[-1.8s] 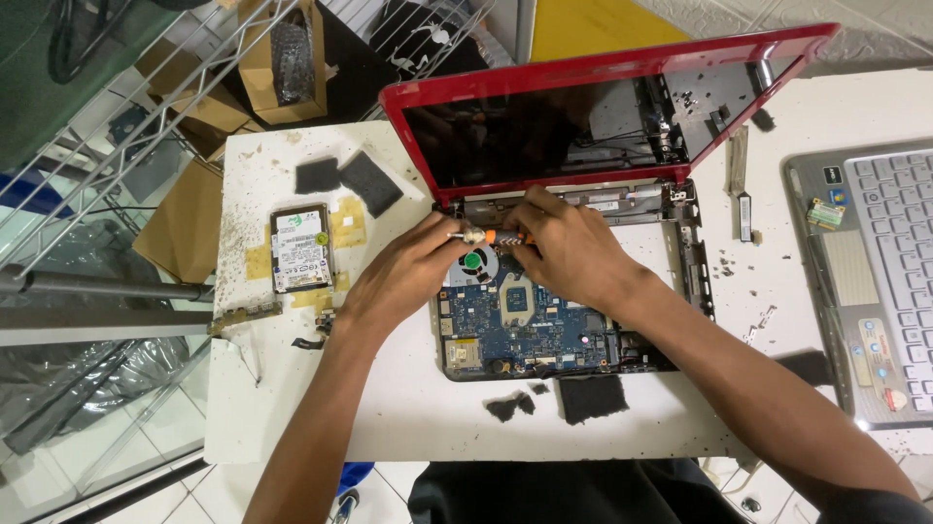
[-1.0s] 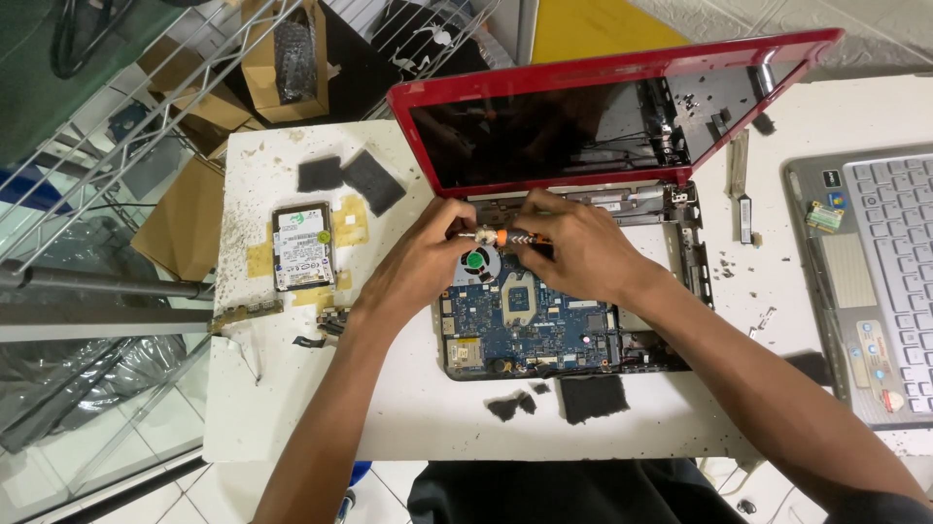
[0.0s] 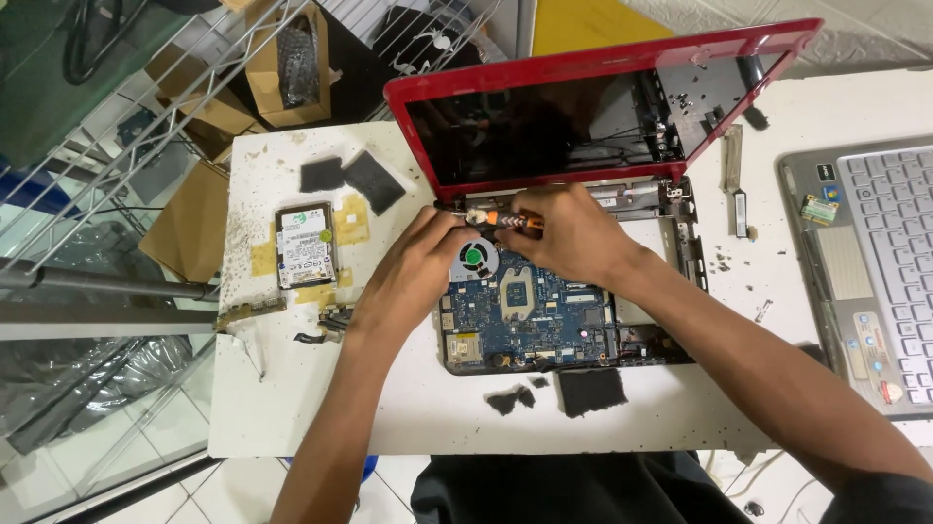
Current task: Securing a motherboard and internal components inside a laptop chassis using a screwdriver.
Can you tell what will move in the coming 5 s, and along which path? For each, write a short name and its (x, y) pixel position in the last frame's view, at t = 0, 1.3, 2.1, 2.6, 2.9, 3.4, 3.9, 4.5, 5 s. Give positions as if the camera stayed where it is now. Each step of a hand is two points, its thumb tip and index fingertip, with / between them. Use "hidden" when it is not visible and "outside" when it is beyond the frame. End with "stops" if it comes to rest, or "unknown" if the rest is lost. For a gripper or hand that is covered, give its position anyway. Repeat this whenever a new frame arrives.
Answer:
orange and black screwdriver: (506, 220) (472, 212) (478, 214) (519, 198) (523, 206) (554, 200) (611, 212) (786, 355) (717, 337)
thin laptop cable with connector: hidden (441, 228) (463, 229) (467, 224) (468, 223) (468, 225) (472, 226) (463, 214) (464, 221)
left hand: (447, 248)/(471, 240) (425, 258)/(457, 239) (446, 263)/(461, 249) (453, 264)/(484, 244) (456, 263)/(488, 242) (447, 263)/(475, 245) (458, 229)/(470, 217) (443, 218)/(450, 201) (452, 224)/(457, 222)
right hand: (511, 242)/(512, 237) (476, 238)/(485, 233) (490, 241)/(501, 226) (521, 231)/(531, 225) (524, 228)/(526, 224) (549, 219)/(553, 215) (592, 229)/(608, 226) (710, 348)/(740, 374) (712, 523)/(659, 513)

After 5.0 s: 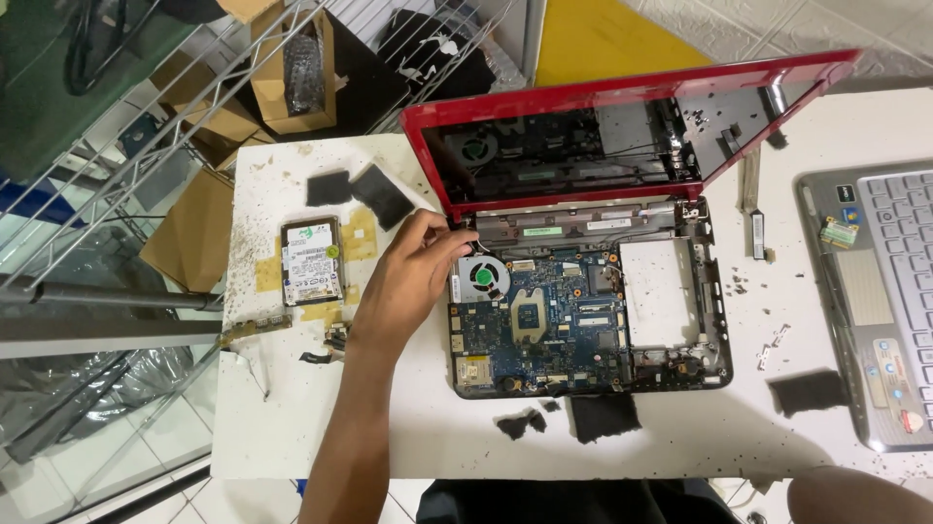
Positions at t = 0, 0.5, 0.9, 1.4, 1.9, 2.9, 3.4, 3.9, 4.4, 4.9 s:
orange and black screwdriver: (748, 383) (672, 363) (541, 242) (515, 250) (508, 253) (486, 234) (504, 236) (497, 238) (491, 238) (502, 236)
left hand: (467, 250)/(472, 246) (438, 261)/(470, 252) (440, 257)/(463, 254) (438, 256)/(459, 256) (441, 258)/(462, 254) (431, 259)/(459, 261) (451, 259)/(466, 252) (459, 257)/(462, 252) (456, 256)/(461, 248) (457, 256)/(465, 256)
right hand: outside (663, 399)/(619, 371) (548, 250)/(562, 232) (531, 254)/(532, 255) (515, 253)/(523, 250) (497, 227)/(493, 224) (516, 235)/(521, 230) (515, 248)/(511, 241) (510, 235)/(502, 229) (519, 235)/(520, 233)

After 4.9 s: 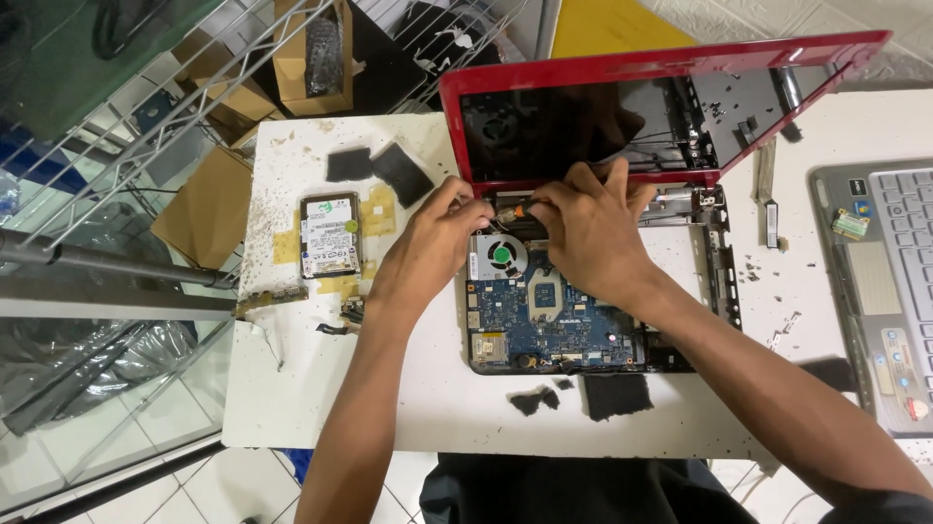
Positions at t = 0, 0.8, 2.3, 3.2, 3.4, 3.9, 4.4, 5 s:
orange and black screwdriver: (525, 211) (545, 264) (541, 244) (539, 266) (535, 264) (534, 261) (541, 256) (541, 220)
right hand: (542, 209)/(542, 209) (545, 274)/(549, 245) (552, 257)/(548, 241) (545, 273)/(545, 245) (541, 276)/(549, 247) (539, 275)/(547, 249) (553, 263)/(552, 246) (565, 230)/(559, 217)

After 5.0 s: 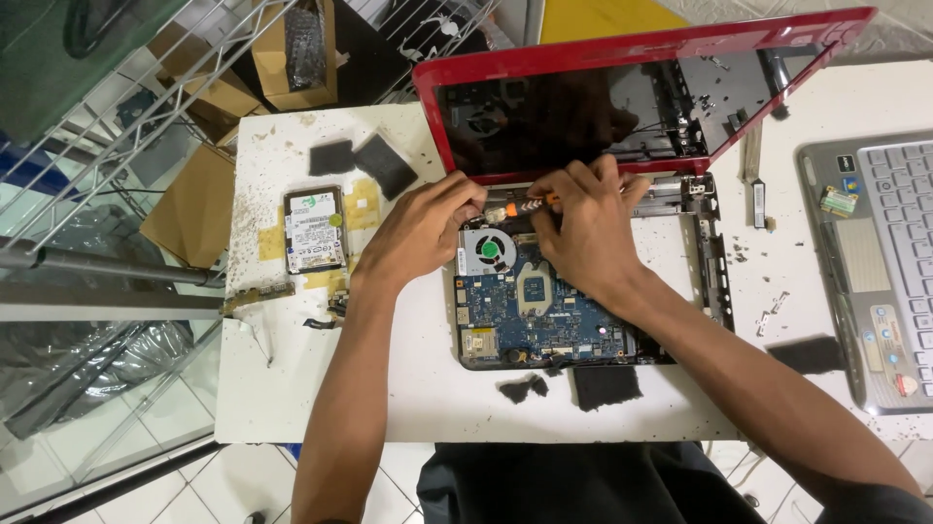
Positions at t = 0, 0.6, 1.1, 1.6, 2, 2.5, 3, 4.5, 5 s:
orange and black screwdriver: (522, 207) (477, 227) (507, 234) (525, 254) (520, 248) (514, 257) (521, 279) (529, 273) (531, 265)
thin laptop cable with connector: (481, 220) (487, 218) (491, 217) (495, 221) (488, 219) (500, 220) (507, 207) (482, 231) (504, 242)
left hand: (469, 209)/(479, 218) (461, 223)/(480, 212) (474, 216)/(480, 226) (478, 210)/(485, 223) (471, 210)/(475, 210) (491, 208)/(490, 214) (490, 205)/(497, 207) (473, 244)/(466, 244) (489, 243)/(495, 235)
right hand: (547, 216)/(540, 202) (501, 227)/(497, 219) (529, 239)/(522, 226) (543, 254)/(530, 233) (538, 256)/(526, 229) (536, 256)/(520, 229) (543, 260)/(527, 245) stops

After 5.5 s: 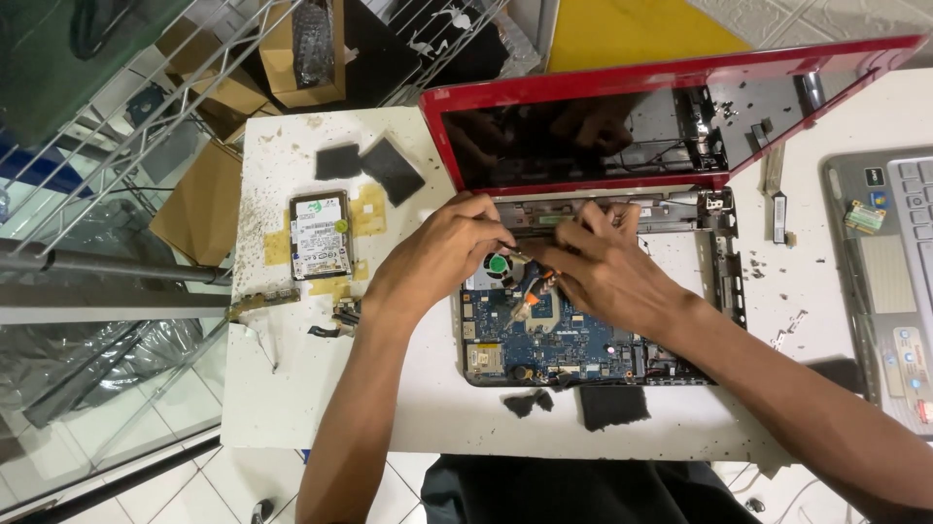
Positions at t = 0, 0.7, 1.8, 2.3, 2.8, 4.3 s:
orange and black screwdriver: (535, 291) (538, 285) (722, 315) (582, 217) stops
thin laptop cable with connector: (513, 255) (519, 245) (496, 211) (485, 205) (486, 244) (494, 255)
left hand: (492, 250)/(501, 260) (501, 247)/(504, 252) (499, 230)/(497, 228) (484, 219)/(485, 220) (492, 246)/(494, 254) (492, 252)/(500, 250)
right hand: (554, 274)/(548, 265) (558, 277)/(537, 260) (718, 320)/(708, 324) (565, 221)/(572, 211) (562, 223)/(567, 214) (559, 224)/(567, 216)

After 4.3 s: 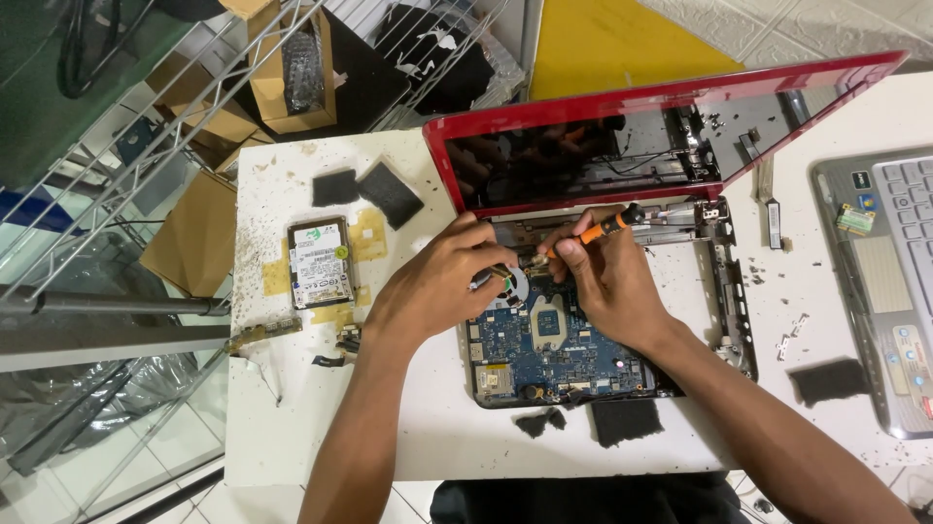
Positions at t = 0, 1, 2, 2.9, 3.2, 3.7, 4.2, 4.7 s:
orange and black screwdriver: (586, 237) (576, 277) (633, 246) (557, 261) (560, 258) (517, 246) (502, 244) (514, 268)
thin laptop cable with connector: (501, 275) (509, 269) (495, 253) (500, 254) (496, 253) (477, 254) stops
left hand: (500, 273)/(508, 270) (503, 273)/(512, 262) (478, 271)/(483, 264) (449, 266)/(486, 268) (453, 268)/(481, 271) (450, 261)/(467, 258) (447, 255)/(462, 250) (446, 258)/(461, 253)
right hand: (566, 242)/(573, 234) (543, 281)/(556, 270) (626, 258)/(606, 273) (548, 276)/(553, 270) (545, 276)/(551, 267) (516, 266)/(521, 260) (495, 262)/(508, 264) (516, 275)/(504, 253)

